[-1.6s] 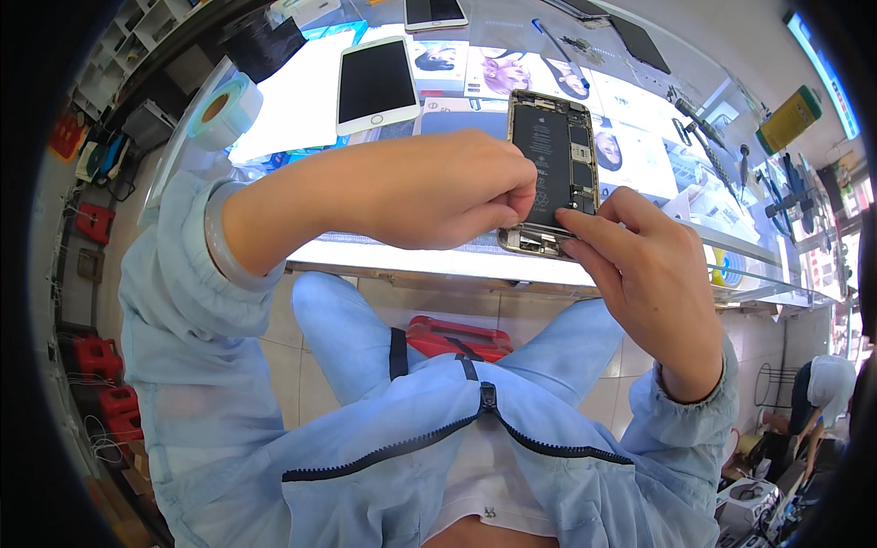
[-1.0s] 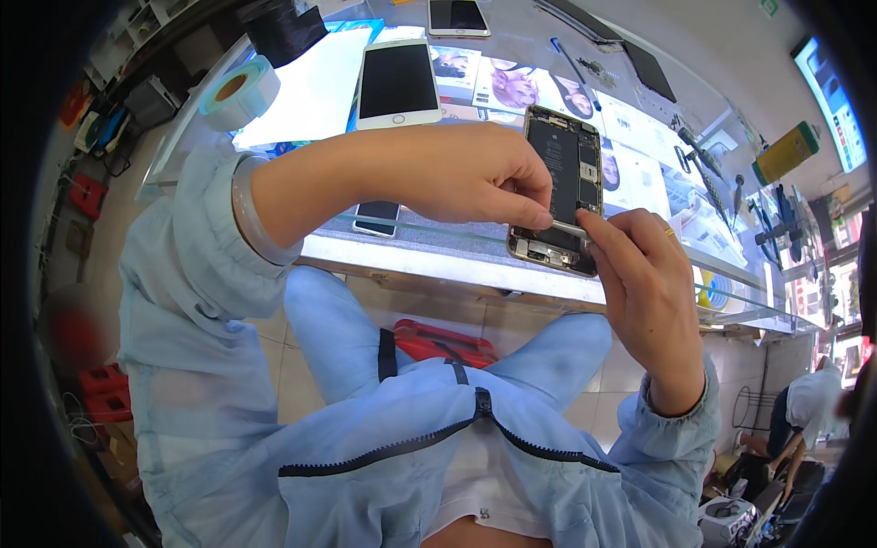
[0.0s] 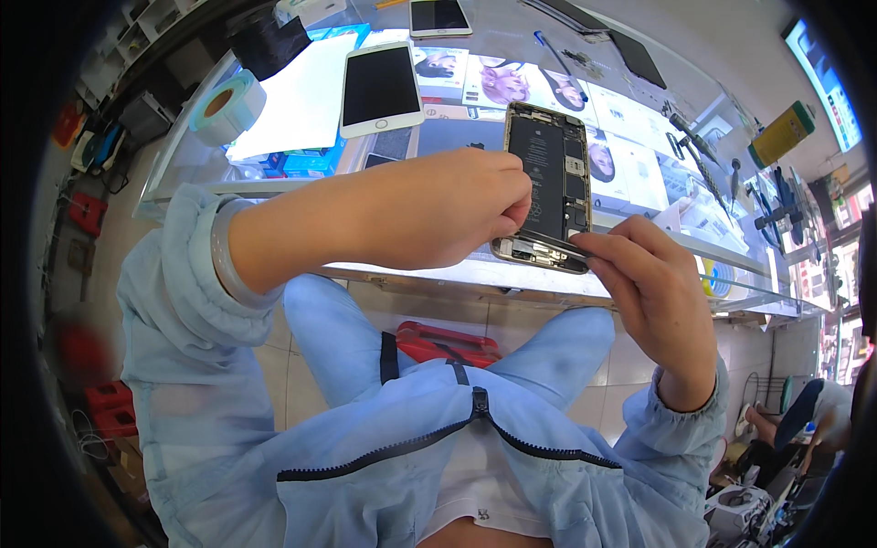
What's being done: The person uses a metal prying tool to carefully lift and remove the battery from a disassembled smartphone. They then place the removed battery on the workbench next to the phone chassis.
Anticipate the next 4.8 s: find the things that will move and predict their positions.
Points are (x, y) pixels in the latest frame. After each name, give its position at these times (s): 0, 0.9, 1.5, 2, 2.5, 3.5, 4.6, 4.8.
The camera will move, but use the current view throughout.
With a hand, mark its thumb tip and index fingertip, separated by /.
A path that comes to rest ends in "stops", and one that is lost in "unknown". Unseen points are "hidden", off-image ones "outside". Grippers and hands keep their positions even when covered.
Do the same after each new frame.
metal tweezers: (565, 247) (557, 245) (561, 242) (573, 245) (583, 248) (582, 247) (547, 385) (555, 342)
white adhesive strip: hidden hidden hidden hidden hidden (524, 245) (512, 311) (510, 282)
left hand: (506, 233)/(505, 222) (513, 223)/(510, 221) (505, 232)/(508, 225) (521, 241)/(513, 233) (516, 243)/(503, 231) (503, 266)/(533, 215) (499, 254)/(543, 201) (496, 252)/(539, 202)
right hand: (594, 267)/(587, 245) (594, 267)/(582, 239) (592, 271)/(590, 241) (600, 268)/(595, 242) (603, 263)/(617, 252) (594, 263)/(607, 254) (545, 385)/(565, 377) (549, 351)/(561, 340)

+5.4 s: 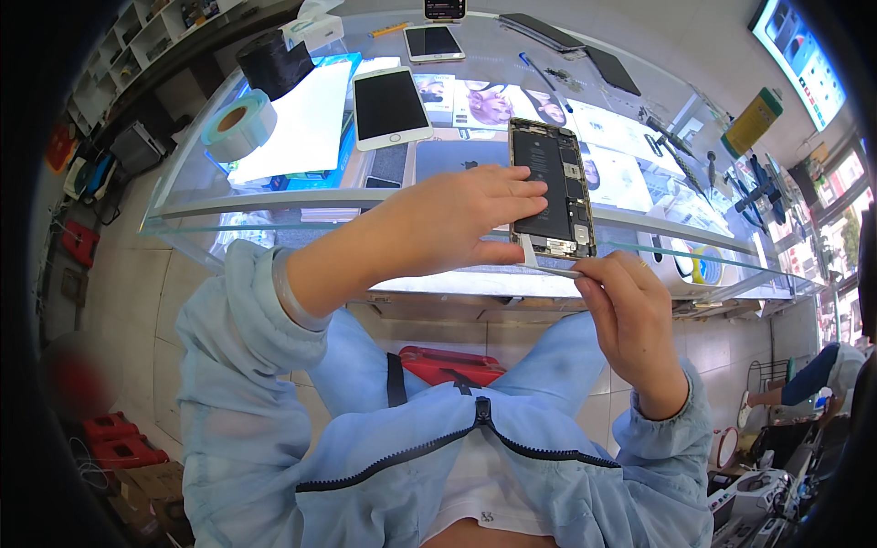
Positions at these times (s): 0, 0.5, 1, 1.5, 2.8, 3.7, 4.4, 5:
metal tweezers: (567, 274) (571, 243) (572, 242) (575, 239) (570, 400) (592, 269) (601, 255) (590, 235)
white adhesive strip: (528, 251) (528, 242) (527, 240) (529, 240) (531, 318) (539, 241) (548, 237) (543, 226)
left hand: (506, 254)/(545, 203) (518, 262)/(546, 203) (521, 261)/(545, 201) (521, 261)/(545, 202) (515, 243)/(540, 193) (518, 245)/(548, 195) (530, 252)/(545, 194) (529, 251)/(547, 192)
right hand: (573, 286)/(586, 276) (584, 260)/(598, 248) (590, 251)/(592, 231) (588, 246)/(592, 230) (550, 405)/(562, 391) (591, 271)/(596, 256) (597, 261)/(605, 249) (596, 251)/(598, 234)

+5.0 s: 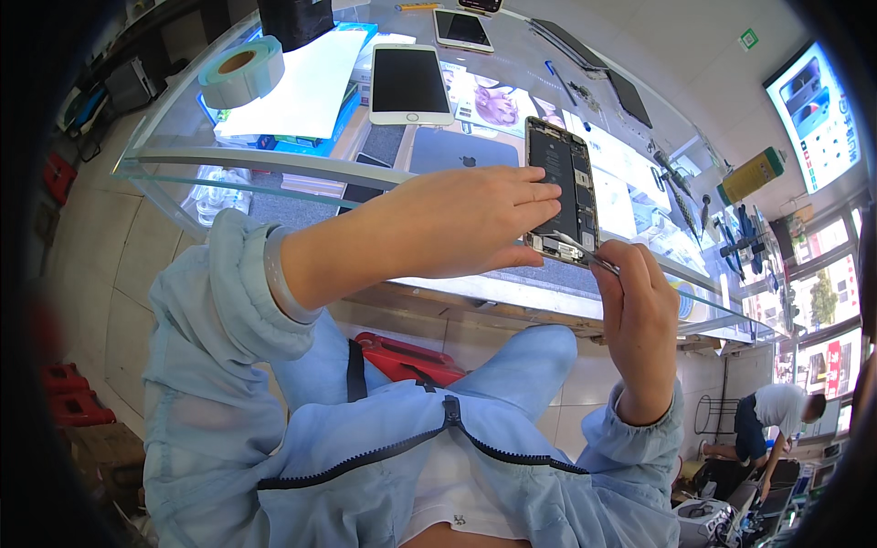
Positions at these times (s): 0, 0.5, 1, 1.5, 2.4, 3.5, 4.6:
metal tweezers: (592, 256) (588, 254) (578, 241) (574, 257) (596, 510) (569, 234) (571, 239)
white adhesive strip: (547, 238) (540, 240) (540, 238) (539, 245) (560, 378) (536, 235) (536, 237)
right hand: (595, 273)/(602, 256) (589, 262)/(600, 250) (593, 247)/(595, 234) (581, 267)/(592, 251) (588, 484)/(609, 475) (579, 248)/(584, 227) (583, 252)/(590, 233)

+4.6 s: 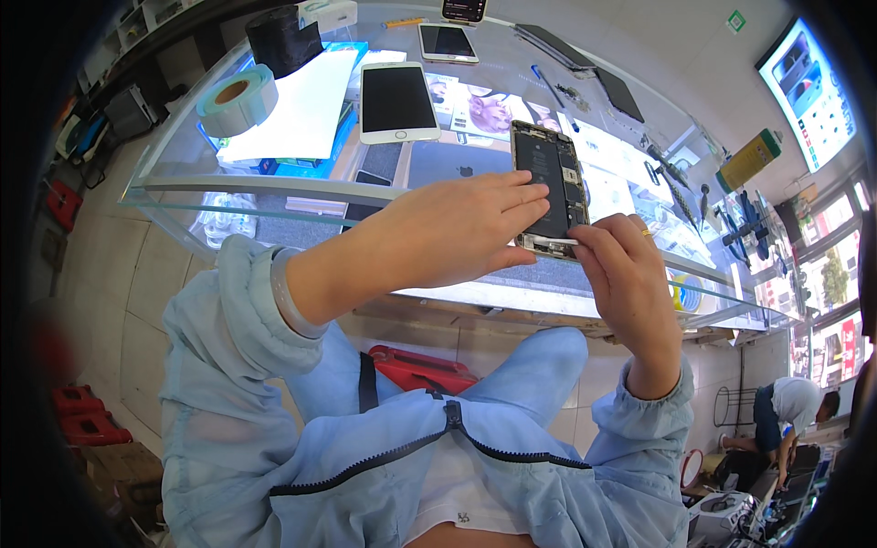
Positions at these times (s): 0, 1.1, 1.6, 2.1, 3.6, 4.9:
metal tweezers: (565, 241) outside (577, 318) (598, 300) (578, 258) (570, 251)
white adhesive strip: (530, 241) (544, 420) (534, 273) (545, 260) (532, 243) (529, 245)
left hand: (522, 257)/(544, 206) (509, 240)/(541, 198) (507, 245)/(541, 201) (512, 249)/(542, 201) (516, 254)/(543, 203) (520, 266)/(545, 199)
right hand: (578, 252)/(582, 233) (589, 500)/(590, 519) (603, 339)/(601, 320) (614, 315)/(625, 302) (594, 269)/(601, 255) (598, 277)/(567, 244)

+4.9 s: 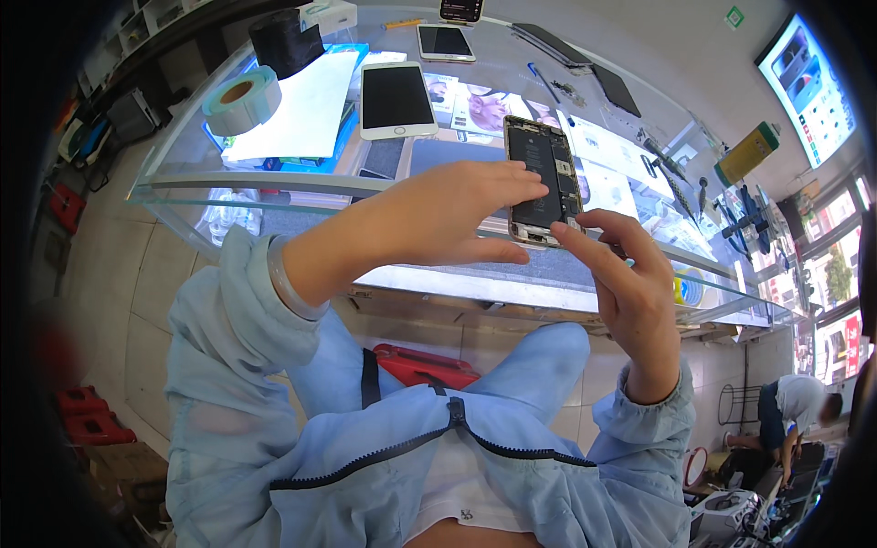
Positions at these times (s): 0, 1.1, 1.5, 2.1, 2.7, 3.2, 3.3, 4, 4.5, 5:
white adhesive strip: (523, 234) (521, 228) (523, 228) (520, 216) (524, 219) (523, 223) (524, 224) (526, 227) (528, 220) (531, 215)
left hand: (516, 256)/(539, 190) (502, 225)/(512, 217) (504, 225)/(521, 215) (511, 212)/(502, 216) (514, 214)/(505, 217) (508, 226)/(507, 219) (508, 227)/(508, 220) (512, 231)/(503, 222) (512, 238)/(506, 228) (520, 227)/(510, 222)
right hand: (593, 266)/(561, 233) (584, 254)/(561, 214) (585, 252)/(563, 212) (580, 243)/(572, 219) (573, 254)/(570, 231) (567, 257)/(567, 235) (567, 255)/(566, 235) stops

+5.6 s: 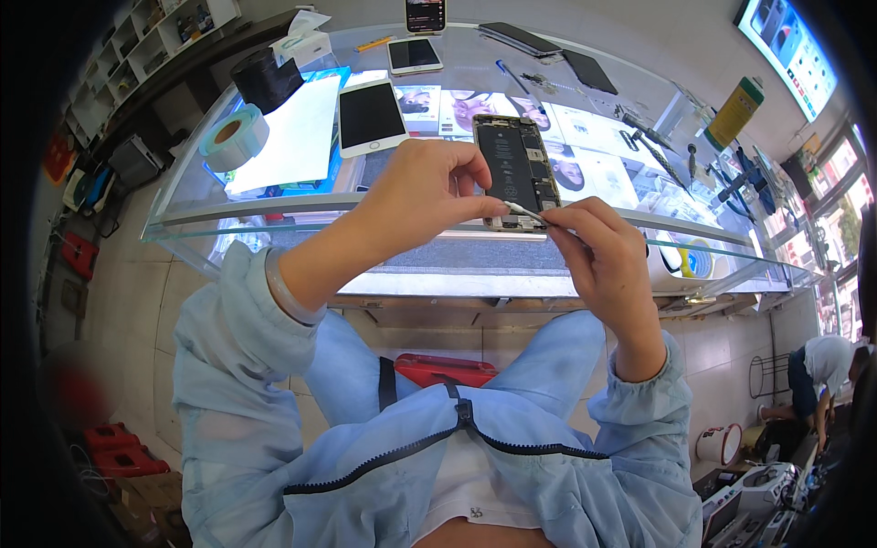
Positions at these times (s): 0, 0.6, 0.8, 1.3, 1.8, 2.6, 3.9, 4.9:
metal tweezers: (540, 218) (548, 237) (545, 235) (536, 225) (531, 216) (534, 229) (543, 227) (564, 355)
white adhesive strip: (514, 207) (502, 230) (505, 232) (506, 226) (506, 220) (505, 233) (502, 227) (512, 293)
left hand: (496, 214)/(482, 194) (485, 243)/(492, 204) (487, 246)/(493, 208) (493, 244)/(490, 210) (495, 245)/(488, 214) (497, 251)/(500, 211) (495, 241)/(499, 199) (494, 227)/(501, 188)
right hand: (555, 233)/(550, 217) (555, 243)/(555, 229) (558, 241)/(558, 227) (556, 233)/(553, 218) (550, 230)/(546, 212) (553, 239)/(554, 222) (556, 229)/(572, 233) (552, 358)/(575, 342)

